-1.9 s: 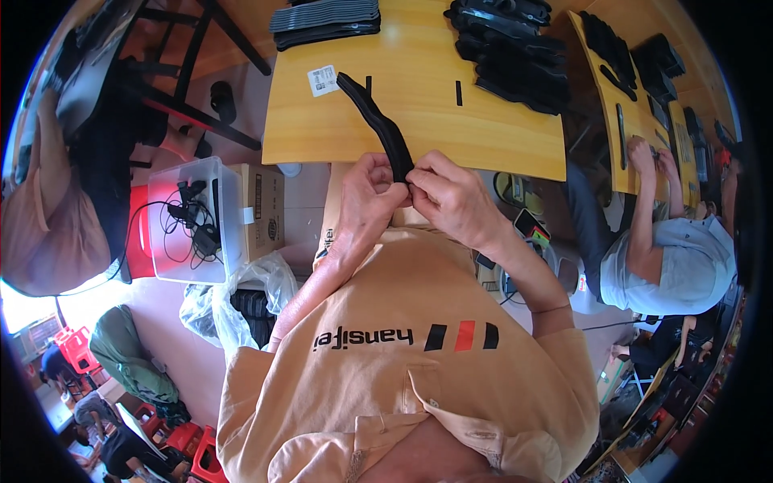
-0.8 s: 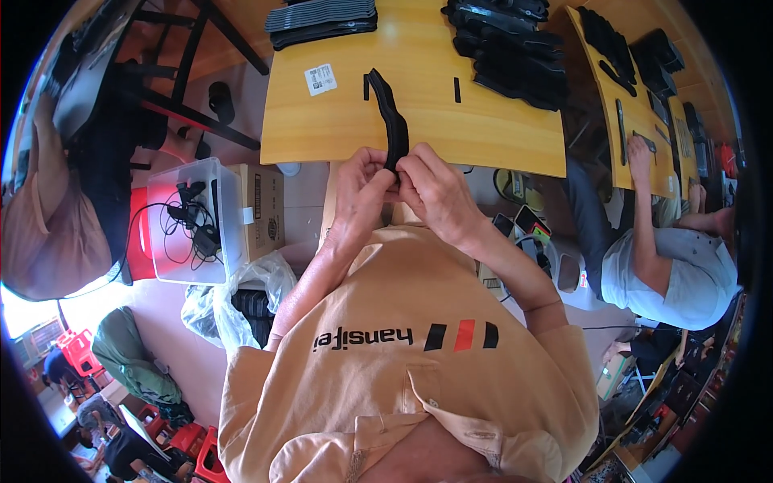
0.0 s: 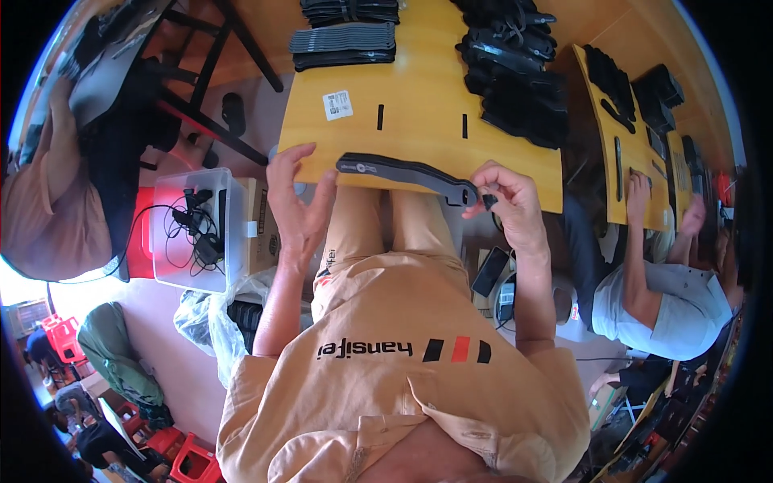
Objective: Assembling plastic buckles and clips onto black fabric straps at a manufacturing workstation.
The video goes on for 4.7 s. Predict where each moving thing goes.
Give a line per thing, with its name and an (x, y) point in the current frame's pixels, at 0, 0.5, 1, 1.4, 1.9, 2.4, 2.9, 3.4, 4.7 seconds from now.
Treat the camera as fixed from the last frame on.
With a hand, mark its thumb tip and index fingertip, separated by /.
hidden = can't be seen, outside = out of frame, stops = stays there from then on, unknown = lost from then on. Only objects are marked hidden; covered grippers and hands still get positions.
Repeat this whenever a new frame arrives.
stack of black fabric straps: (408, 171) (386, 163) (349, 143) (352, 147) (351, 145) (353, 150) (355, 150) (363, 152) (408, 179)
left hand: (330, 170)/(312, 151) (376, 204)/(378, 217) (360, 167)/(373, 157) (382, 185)/(378, 163) (393, 186)/(378, 162) (395, 192)/(381, 166) (405, 196)/(387, 169) (404, 201)/(390, 175) (410, 226)/(396, 243)
right hand: (477, 189)/(473, 185) (473, 148)/(463, 145) (401, 202)/(397, 186) (406, 200)/(404, 191) (412, 200)/(409, 191) (414, 202)/(411, 193) (418, 201)/(416, 195) (416, 212)/(419, 206) (422, 233)/(430, 247)

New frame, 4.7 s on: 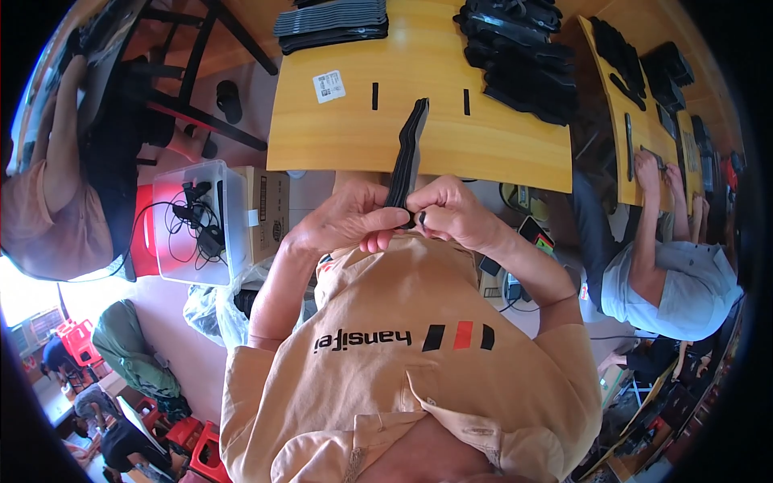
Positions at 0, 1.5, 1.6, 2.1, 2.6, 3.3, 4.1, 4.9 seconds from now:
stack of black fabric straps: (405, 163) (401, 145) (395, 143) (411, 161) (396, 205) (400, 208) (275, 167) (306, 127)
single black strap with white logo: hidden hidden hidden hidden (452, 173) (428, 184) (553, 160) (472, 177)
left hand: (409, 213)/(395, 232) (386, 168)/(403, 193) (385, 164)/(402, 188) (388, 176)/(398, 198) (358, 240)/(361, 257) (419, 201)/(428, 198) (271, 143)/(286, 145) (442, 164)/(434, 132)
right hand: (421, 221)/(430, 235) (403, 190)/(417, 208) (400, 187)/(404, 199) (401, 196)/(408, 200) (486, 150)/(481, 158) (440, 175)/(444, 193) (572, 161)/(566, 167) (488, 179)/(470, 169)

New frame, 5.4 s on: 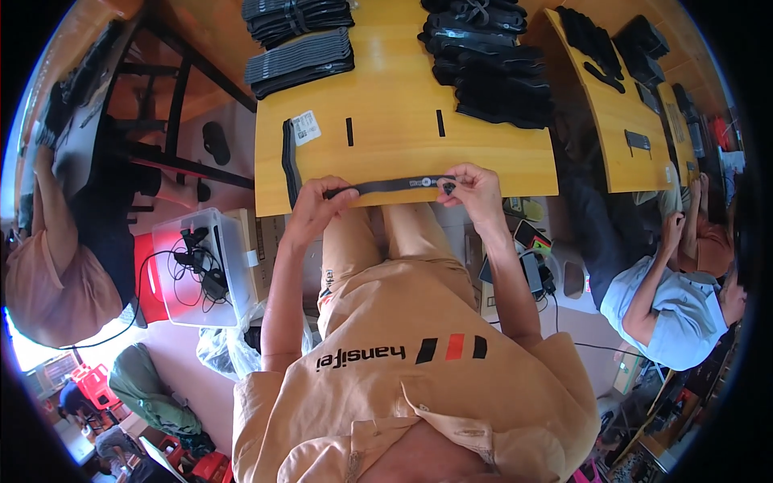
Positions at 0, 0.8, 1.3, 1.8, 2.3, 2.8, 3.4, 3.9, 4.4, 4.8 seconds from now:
single black strap with white logo: (389, 185) (393, 114) stops
left hand: (356, 193)/(353, 195) (355, 113)/(347, 114) (354, 111)/(348, 111) (351, 114)/(345, 112) (346, 117)/(337, 108) (374, 139)/(356, 108) (365, 159)/(353, 139) (391, 224)/(390, 204) (338, 258)/(342, 246) (305, 305)/(309, 298)
right hand: (444, 181)/(442, 176) (442, 111)/(445, 109) (444, 112)/(447, 112) (445, 114)/(444, 112) (443, 114)/(443, 113) (397, 141)/(409, 112) (450, 139)/(450, 141) (394, 211)/(398, 219) (350, 251)/(361, 253) (320, 298)/(334, 303)

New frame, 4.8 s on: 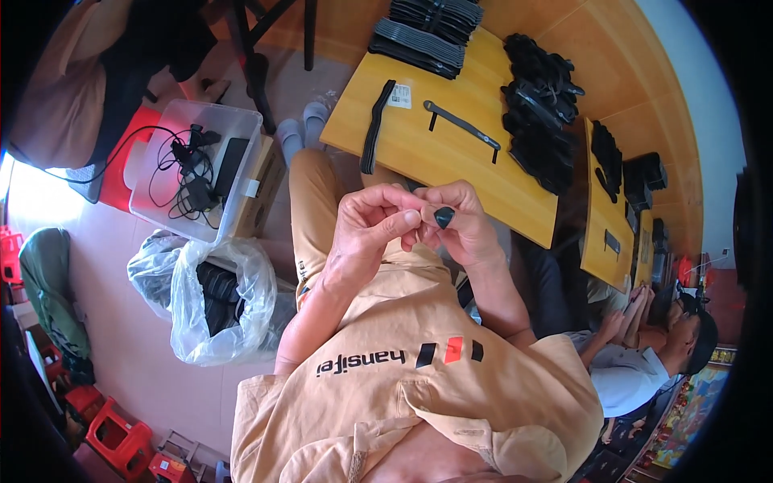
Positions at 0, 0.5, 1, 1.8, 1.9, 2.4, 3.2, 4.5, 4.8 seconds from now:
stack of black fabric straps: (374, 123) (374, 123) (374, 123) (374, 123) (373, 119) (373, 112) (440, 117) (446, 115) (447, 111)
left hand: (415, 211)/(420, 206) (372, 231)/(379, 229) (400, 242)/(398, 252) (370, 130)/(355, 129) (378, 137)/(355, 125) (373, 125)/(372, 132) (443, 129)/(450, 137) (464, 154)/(457, 150) (467, 160)/(460, 148)
right hand: (434, 210)/(427, 226) (391, 232)/(397, 253) (462, 178)/(453, 187) (497, 174)/(488, 185) (496, 176)/(489, 186) (494, 174)/(492, 187) (489, 189)/(489, 183) (475, 175)/(472, 168) (473, 171)/(472, 164)

